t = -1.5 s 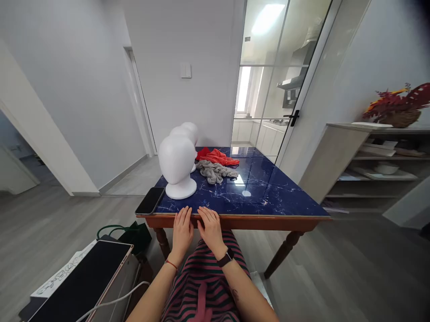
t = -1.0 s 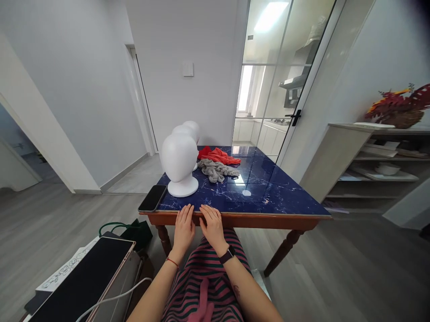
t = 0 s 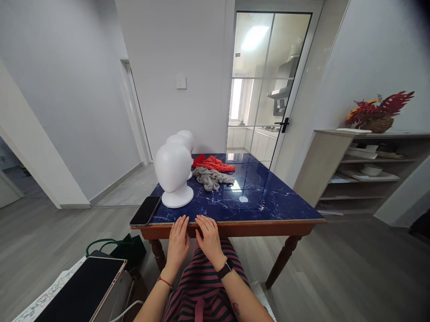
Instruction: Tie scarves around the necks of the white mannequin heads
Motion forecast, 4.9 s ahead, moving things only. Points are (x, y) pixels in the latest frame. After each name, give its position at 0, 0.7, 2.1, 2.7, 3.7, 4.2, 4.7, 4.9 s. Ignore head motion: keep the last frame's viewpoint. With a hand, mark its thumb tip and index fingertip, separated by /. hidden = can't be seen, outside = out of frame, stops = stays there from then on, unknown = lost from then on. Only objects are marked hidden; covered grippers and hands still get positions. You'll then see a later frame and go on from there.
white foam mannequin head: (173, 171) (173, 171) (173, 171) (174, 170) (196, 162) (213, 156) stops
gray scarf: (212, 178) (212, 178) (212, 178) (212, 178) (230, 178) (242, 178) (253, 177) (249, 175)
left hand: (185, 234)/(189, 217) (185, 234)/(190, 218) (184, 233)/(190, 218) (177, 202)/(166, 195) (204, 186)/(195, 179) (219, 175)/(207, 168) stops
right hand: (199, 230)/(195, 220) (199, 230)/(194, 220) (199, 228)/(195, 221) (207, 200)/(202, 191) (242, 173)/(242, 169) unknown

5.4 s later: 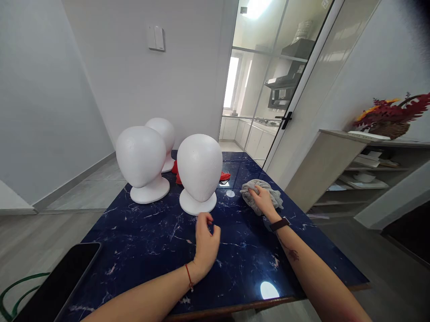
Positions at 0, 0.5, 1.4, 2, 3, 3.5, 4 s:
gray scarf: (261, 195) (248, 218) (231, 218) (251, 222) (228, 207) (224, 175) (224, 100)
left hand: (214, 226)/(213, 218) (230, 227)/(214, 199) (215, 218)/(222, 225) (247, 265)/(253, 250) (206, 217)/(216, 234) (143, 195)/(154, 206) (81, 99)/(88, 82)

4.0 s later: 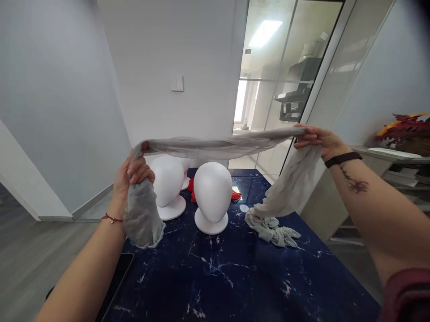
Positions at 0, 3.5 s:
gray scarf: (232, 145) (284, 192)
left hand: (139, 155)/(146, 148) (213, 230)/(215, 227)
right hand: (301, 126)/(291, 126) (302, 149)/(305, 162)

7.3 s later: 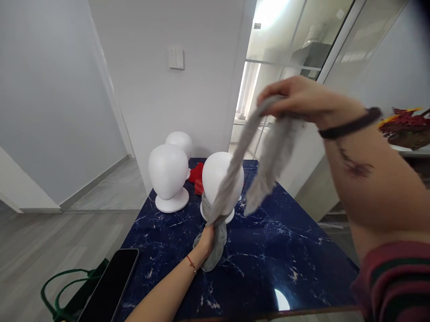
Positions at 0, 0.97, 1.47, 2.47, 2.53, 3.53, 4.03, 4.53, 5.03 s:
gray scarf: (238, 161) (248, 218) (227, 232) (230, 250) (231, 250) (224, 237) (221, 229) (218, 226) (220, 232)
left hand: (213, 216)/(216, 211) (223, 222)/(217, 210) unknown
right hand: (270, 101)/(260, 111) (254, 236)/(251, 240) (214, 248)/(220, 259) (227, 226)/(224, 242) (227, 226)/(226, 239) (225, 239)/(221, 230) (222, 244)/(214, 235) (225, 251)/(217, 235) (222, 248)/(215, 239)

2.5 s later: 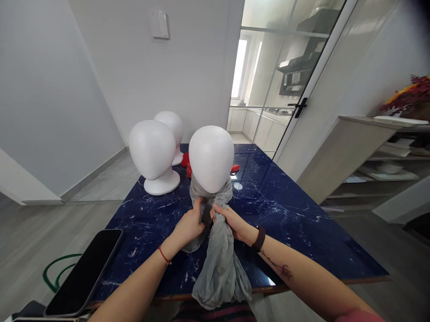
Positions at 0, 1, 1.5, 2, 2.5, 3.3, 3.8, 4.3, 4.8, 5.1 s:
gray scarf: (218, 228) (210, 215) (209, 208) (205, 205) (208, 212) (211, 211) (213, 211) (211, 211) stops
left hand: (204, 225)/(204, 201) (211, 231)/(213, 238) (191, 194)/(191, 198) (196, 201)/(197, 199) (209, 217)/(217, 209) (213, 210)/(215, 204) (213, 210)/(218, 202) (211, 209)/(214, 203) (203, 207)/(193, 199) (207, 203)/(195, 200)
right hand: (213, 203)/(212, 217) (211, 217)/(209, 209) (208, 222)/(201, 214) (213, 230)/(205, 214) (210, 227)/(203, 219) (222, 204)/(219, 206) (225, 200)/(217, 197) (215, 209)/(210, 204) (208, 215)/(207, 216) (208, 215)/(209, 219)

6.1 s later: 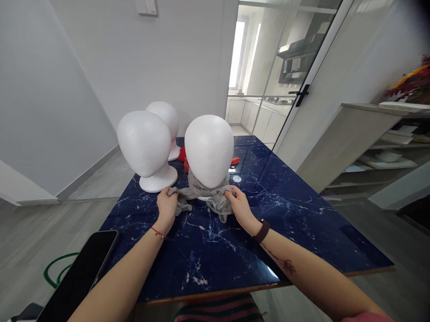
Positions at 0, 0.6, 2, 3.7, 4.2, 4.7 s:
white foam mannequin head: (209, 155) (209, 155) (209, 155) (207, 159) (214, 156) (272, 149)
gray scarf: (208, 197) (212, 206) (208, 208) (208, 211) (208, 207) (250, 193)
right hand: (225, 191)/(222, 190) (215, 204)/(217, 195) (233, 183)/(236, 181) (216, 198)/(226, 173) (212, 192)/(224, 168) (264, 176)/(271, 167)

